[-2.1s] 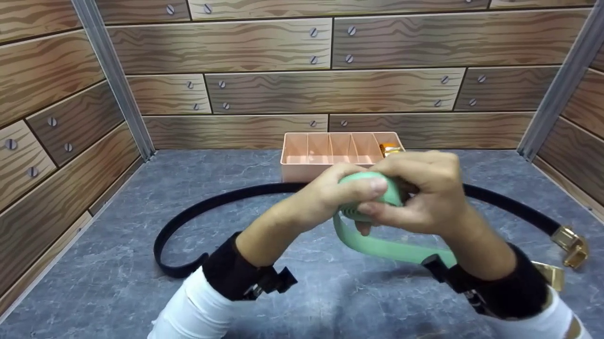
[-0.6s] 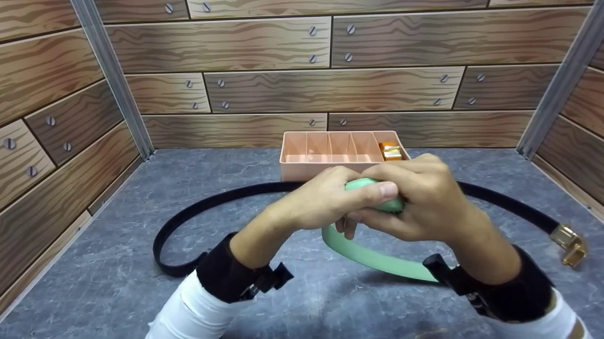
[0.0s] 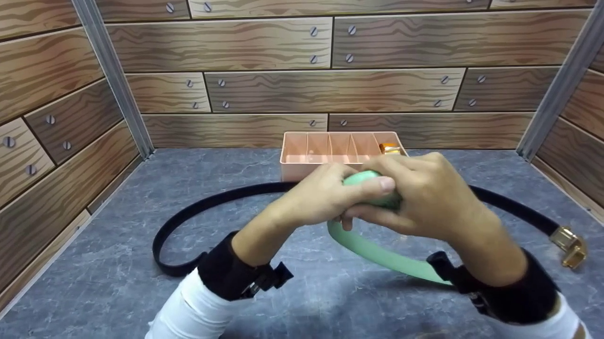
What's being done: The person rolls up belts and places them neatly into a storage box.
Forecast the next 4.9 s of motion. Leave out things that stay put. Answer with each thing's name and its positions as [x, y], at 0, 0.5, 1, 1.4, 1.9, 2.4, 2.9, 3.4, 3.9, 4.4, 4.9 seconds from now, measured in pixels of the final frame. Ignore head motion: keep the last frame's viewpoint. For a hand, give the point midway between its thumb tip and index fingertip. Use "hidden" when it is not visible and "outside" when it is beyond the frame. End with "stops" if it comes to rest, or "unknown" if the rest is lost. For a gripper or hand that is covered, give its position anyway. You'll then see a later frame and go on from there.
mint green belt with gold buckle: [370, 191] [388, 175] [376, 190] [378, 186] [365, 185] [373, 193] [368, 189] [369, 177] [372, 192] [377, 164] [380, 173]
left hand: [387, 201] [381, 191] [383, 196] [382, 193] [378, 180] [385, 185] [384, 177] [382, 172] [387, 183] [393, 176] [392, 187]
right hand: [364, 196] [371, 181] [363, 196] [369, 192] [364, 173] [369, 172] [370, 164] [381, 154] [375, 169] [398, 144] [396, 160]

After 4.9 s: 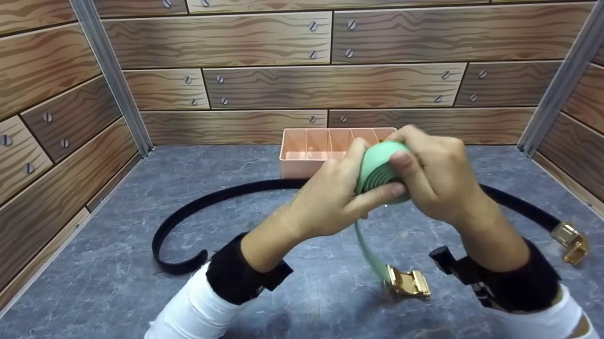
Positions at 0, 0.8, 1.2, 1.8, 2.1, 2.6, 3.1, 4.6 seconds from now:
mint green belt with gold buckle: [381, 169] [383, 168] [374, 182] [377, 168] [376, 177] [372, 211] [377, 186] [387, 184]
left hand: [393, 184] [395, 184] [383, 196] [390, 186] [376, 193] [373, 220] [379, 197] [386, 197]
right hand: [397, 156] [400, 158] [387, 170] [404, 159] [379, 180] [383, 219] [388, 195] [397, 196]

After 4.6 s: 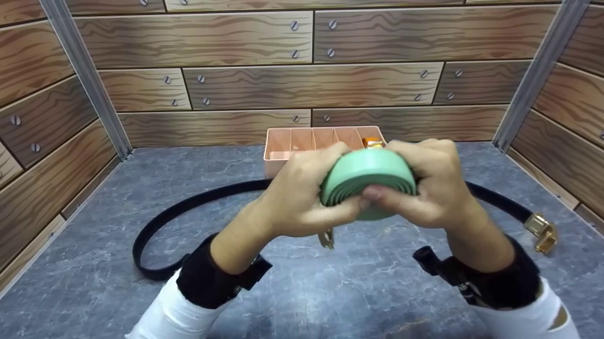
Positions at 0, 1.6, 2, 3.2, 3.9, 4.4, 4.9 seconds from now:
mint green belt with gold buckle: [368, 177] [373, 150] [341, 130] [345, 99] [338, 136] [341, 138] [344, 145]
black belt with gold buckle: [261, 186] [261, 186] [261, 186] [261, 186] [261, 186] [276, 176] [291, 166]
left hand: [368, 190] [363, 159] [348, 140] [293, 170] [214, 253] unknown
right hand: [377, 187] [383, 143] [386, 130] [350, 94] [346, 142] stops

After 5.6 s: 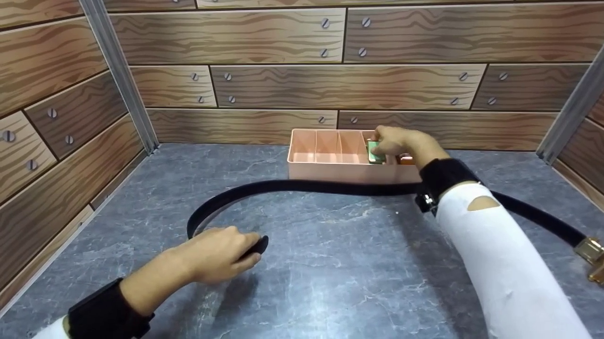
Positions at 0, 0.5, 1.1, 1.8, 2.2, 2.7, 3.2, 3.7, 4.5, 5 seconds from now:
mint green belt with gold buckle: [375, 152] [374, 151] [373, 151] [373, 150] [374, 151] [388, 156] stops
black belt with gold buckle: [340, 188] [335, 189] [336, 190] [342, 190] [343, 191] [339, 196] [374, 189] [288, 202] [377, 185] [369, 193]
left hand: [264, 259] [265, 264] [265, 271] [275, 267] [287, 245] [347, 203] [395, 191] [391, 205] [391, 199] [398, 203]
right hand: [380, 152] [381, 154] [381, 160] [388, 167] [388, 165] [362, 189] [395, 184] [375, 206] [395, 205] [377, 217]

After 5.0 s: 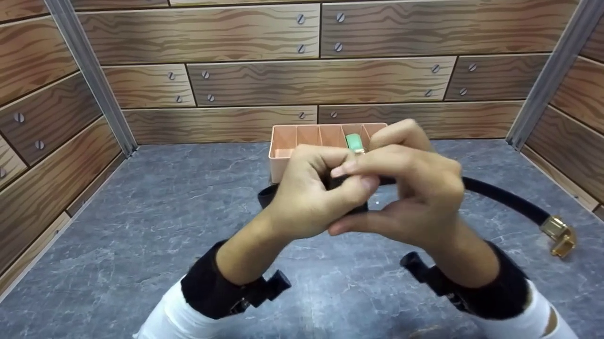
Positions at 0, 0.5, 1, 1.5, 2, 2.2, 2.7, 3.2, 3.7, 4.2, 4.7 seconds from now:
black belt with gold buckle: [338, 181] [338, 182] [351, 193] [265, 188] [344, 201] [343, 198] [351, 202] [357, 206] [352, 204] [357, 199] [351, 205]
left hand: [370, 190] [353, 196] [380, 204] [362, 198] [367, 203] [377, 205] [366, 209] [384, 216] [363, 209] [388, 209] [367, 212]
right hand: [349, 204] [352, 188] [357, 202] [347, 194] [351, 207] [351, 206] [354, 201] [360, 217] [356, 204] [363, 208] [356, 203]

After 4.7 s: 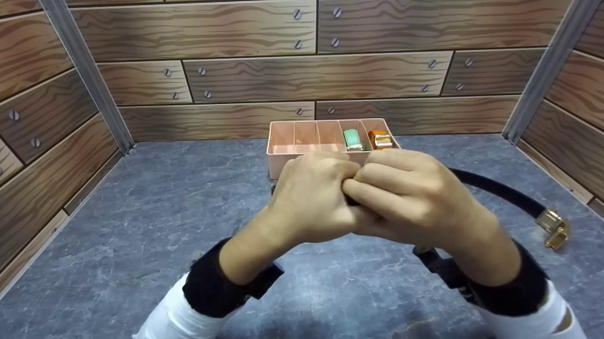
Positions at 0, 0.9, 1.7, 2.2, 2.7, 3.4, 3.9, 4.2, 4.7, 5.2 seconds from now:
black belt with gold buckle: [349, 199] [347, 195] [357, 193] [355, 200] [358, 200] [357, 208] [363, 192] [355, 201] [358, 198] [358, 207]
left hand: [364, 206] [363, 203] [390, 205] [368, 207] [382, 212] [370, 217] [395, 212] [373, 212] [382, 212] [378, 215]
right hand: [353, 197] [350, 200] [360, 203] [352, 205] [356, 212] [357, 213] [364, 209] [354, 211] [361, 210] [360, 210]

